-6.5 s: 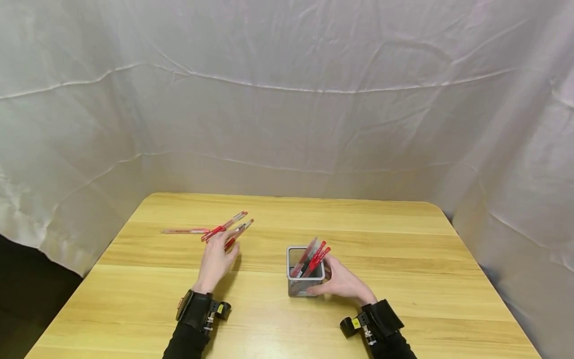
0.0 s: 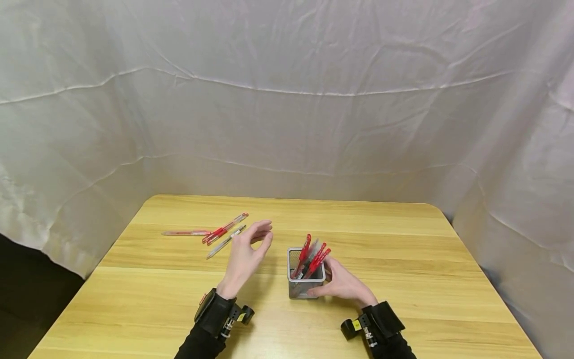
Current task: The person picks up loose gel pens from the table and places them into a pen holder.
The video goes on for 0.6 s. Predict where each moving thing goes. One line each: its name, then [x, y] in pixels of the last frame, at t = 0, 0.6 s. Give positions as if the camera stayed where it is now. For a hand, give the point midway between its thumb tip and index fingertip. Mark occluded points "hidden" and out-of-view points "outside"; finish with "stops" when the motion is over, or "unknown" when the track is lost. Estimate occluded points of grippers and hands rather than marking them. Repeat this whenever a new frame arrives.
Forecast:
left hand: [274, 230] [252, 234]

